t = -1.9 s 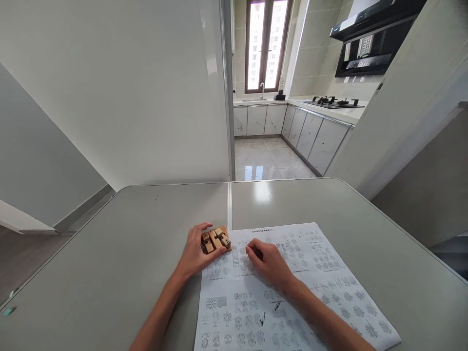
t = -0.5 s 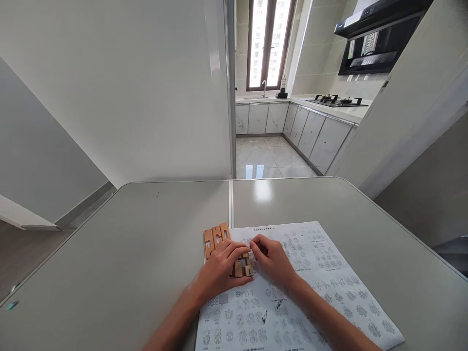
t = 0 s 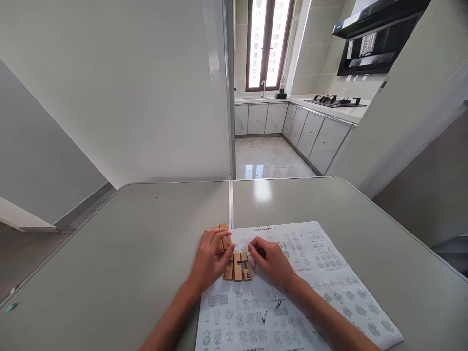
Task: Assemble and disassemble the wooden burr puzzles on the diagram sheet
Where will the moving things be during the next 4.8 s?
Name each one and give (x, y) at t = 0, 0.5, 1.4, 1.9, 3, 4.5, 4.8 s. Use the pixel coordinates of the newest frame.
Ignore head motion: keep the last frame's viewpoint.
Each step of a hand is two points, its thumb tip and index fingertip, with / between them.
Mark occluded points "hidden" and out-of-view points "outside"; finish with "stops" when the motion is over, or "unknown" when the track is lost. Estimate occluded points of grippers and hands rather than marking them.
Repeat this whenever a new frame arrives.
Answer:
dark slotted wooden slat: (224, 229) (224, 228) (217, 233) (223, 236) (223, 235) (218, 241) (219, 241)
left hand: (231, 245)/(232, 236) (227, 241)/(231, 232) (217, 240)/(197, 227) (221, 243)/(211, 226) (218, 234)/(203, 224) (214, 241)/(206, 227) (215, 242)/(211, 232)
right hand: (250, 247)/(252, 256) (245, 260)/(245, 268) stops

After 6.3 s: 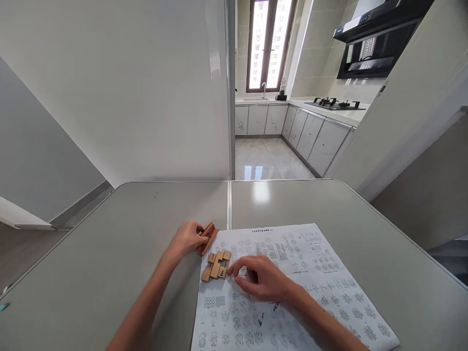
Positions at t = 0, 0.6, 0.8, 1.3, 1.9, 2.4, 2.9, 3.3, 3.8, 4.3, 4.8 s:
dark slotted wooden slat: hidden (200, 221) (201, 221) (208, 224) (221, 221) (244, 233) (244, 236) (243, 241) (249, 239) stops
dark slotted wooden slat: hidden (204, 238) (203, 238) (215, 239) (232, 240) (267, 232) (260, 236) (277, 228) (265, 229) (258, 228) (256, 231)
dark slotted wooden slat: hidden (203, 225) (203, 225) (209, 228) (225, 224) (249, 240) (247, 248) (275, 244) (270, 252) (267, 246) (264, 240)
right hand: (240, 279)/(235, 280) (240, 270)/(239, 277) (240, 270)/(239, 277) (240, 270)/(239, 277) (240, 257)/(239, 257) (266, 227)/(261, 240) (258, 235)/(253, 243) (280, 220)/(275, 236) (269, 226)/(264, 240) (264, 234)/(256, 241) (258, 244)/(253, 227)

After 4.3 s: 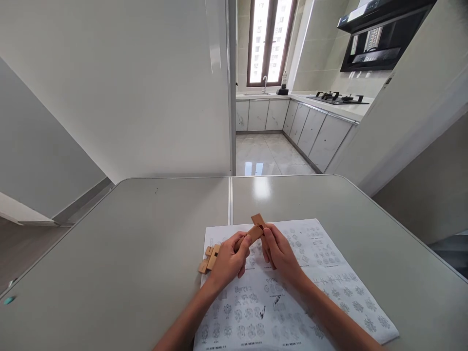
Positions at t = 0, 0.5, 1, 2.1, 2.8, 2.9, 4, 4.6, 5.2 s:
dark slotted wooden slat: (253, 235) (250, 234) (249, 237) (250, 236) (249, 228) (249, 228) (254, 236) (265, 235) (246, 229)
dark slotted wooden slat: (259, 223) (257, 226) (254, 231) (255, 231) (251, 225) (250, 227) (248, 223) (250, 232) (233, 228)
dark slotted wooden slat: (268, 240) (265, 235) (261, 236) (264, 237) hidden hidden (271, 264) (270, 268) (273, 252)
left hand: (252, 236)/(255, 243) (248, 235)/(251, 243) (248, 237)/(248, 249) (247, 235)/(251, 242) (243, 231)/(247, 236) (243, 231)/(247, 236) (235, 227)/(240, 228) (246, 234)/(250, 241) (229, 223)/(234, 229)
right hand: (266, 229)/(258, 235) (259, 238)/(254, 222) (259, 241)/(253, 222) (258, 241)/(254, 221) (258, 240)/(254, 238) (259, 241)/(253, 236) (257, 236)/(253, 244) (257, 246)/(250, 254) (263, 229)/(258, 230)

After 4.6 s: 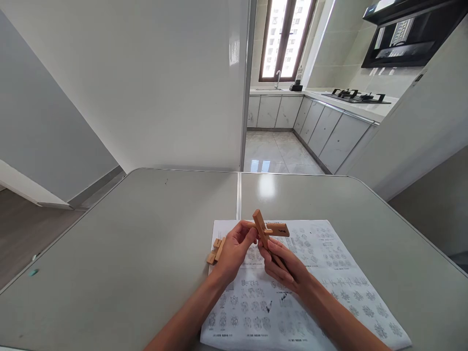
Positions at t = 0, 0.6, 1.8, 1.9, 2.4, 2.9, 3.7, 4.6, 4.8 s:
dark slotted wooden slat: (276, 230) (256, 223) (256, 239) (256, 241) (254, 240) (253, 238) (259, 258) (257, 255) (256, 255)
dark slotted wooden slat: (260, 226) (243, 221) (251, 226) (253, 227) (252, 226) (249, 224) hidden hidden hidden
dark slotted wooden slat: (279, 262) (281, 248) (283, 234) (290, 233) (283, 225) (277, 221) (270, 241) (262, 238) (263, 238)
left hand: (257, 227)/(259, 235) (240, 215)/(244, 222) (248, 219)/(250, 230) (249, 220)/(251, 231) (246, 218)/(249, 230) (246, 217)/(247, 228) (262, 232)/(259, 245) (255, 228)/(253, 239) (255, 227)/(256, 238)
right hand: (267, 240)/(259, 248) (273, 224)/(267, 225) (289, 218)/(283, 219) (289, 218)/(283, 221) (286, 216)/(275, 218) (282, 220)/(278, 231) (273, 233)/(269, 243) (269, 231)/(265, 235) (270, 231)/(267, 234)

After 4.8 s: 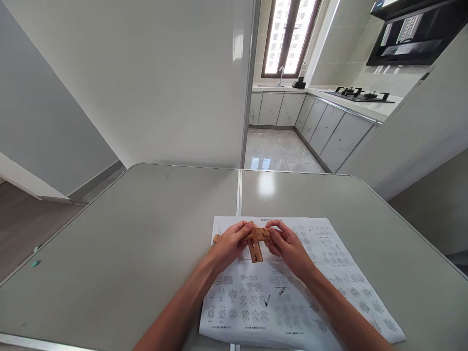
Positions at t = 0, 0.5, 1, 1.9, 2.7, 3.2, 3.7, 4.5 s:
dark slotted wooden slat: (255, 251) (257, 259) (252, 261) (279, 207) (314, 210) stops
dark slotted wooden slat: hidden (249, 245) (245, 244) (286, 208) (321, 211) (324, 212) stops
dark slotted wooden slat: (262, 234) (265, 245) (262, 245) (272, 211) (303, 213) stops
light notched wooden block: (216, 239) (216, 239) (216, 239) (216, 239) (216, 239) (216, 239) (216, 239) (233, 262)
light notched wooden block: hidden hidden hidden hidden hidden hidden (221, 245) (242, 262)
light notched wooden block with black mark: hidden hidden hidden hidden hidden (227, 247) (227, 247) (250, 264)
left hand: (255, 223)/(255, 234) (254, 223)/(264, 233) (253, 224)/(266, 236) (239, 210)/(250, 214) (239, 213)/(252, 217) (215, 204)/(223, 204) (196, 206)/(196, 209) (224, 216)/(229, 224)
right hand: (269, 227)/(266, 230) (260, 235)/(261, 239) (259, 241)/(266, 248) (281, 218)/(276, 223) (308, 210)/(310, 212) (311, 210)/(313, 213) (304, 209)/(303, 214) (237, 286)/(234, 247)

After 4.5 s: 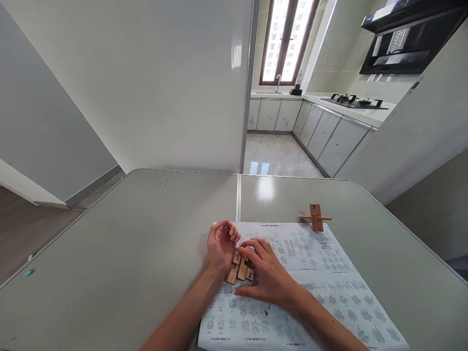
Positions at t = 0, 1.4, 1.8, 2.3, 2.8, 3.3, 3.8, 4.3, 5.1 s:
light notched wooden block: (233, 270) (256, 245) (256, 232) (254, 231) (257, 235) (256, 235) (253, 235) (251, 234) (259, 228)
light notched wooden block: (242, 269) (259, 249) stops
light notched wooden block with black mark: (250, 271) (270, 248) (269, 235) (264, 232) (249, 233) (260, 235) (246, 236) (259, 238) (258, 230)
left hand: (224, 222)/(229, 230) (252, 261)/(258, 231) (256, 248)/(252, 220) (258, 245)/(251, 220) (262, 252)/(251, 218) (263, 252)/(252, 220) (262, 250)/(251, 221) (262, 251)/(252, 219) (250, 226)/(254, 226)
right hand: (237, 295)/(234, 254) (264, 262)/(262, 238) (266, 250)/(263, 222) (269, 240)/(260, 233) (268, 239)/(256, 228) (267, 239)/(260, 231) (266, 243)/(258, 238) (268, 243)/(264, 234) (274, 231)/(273, 239)

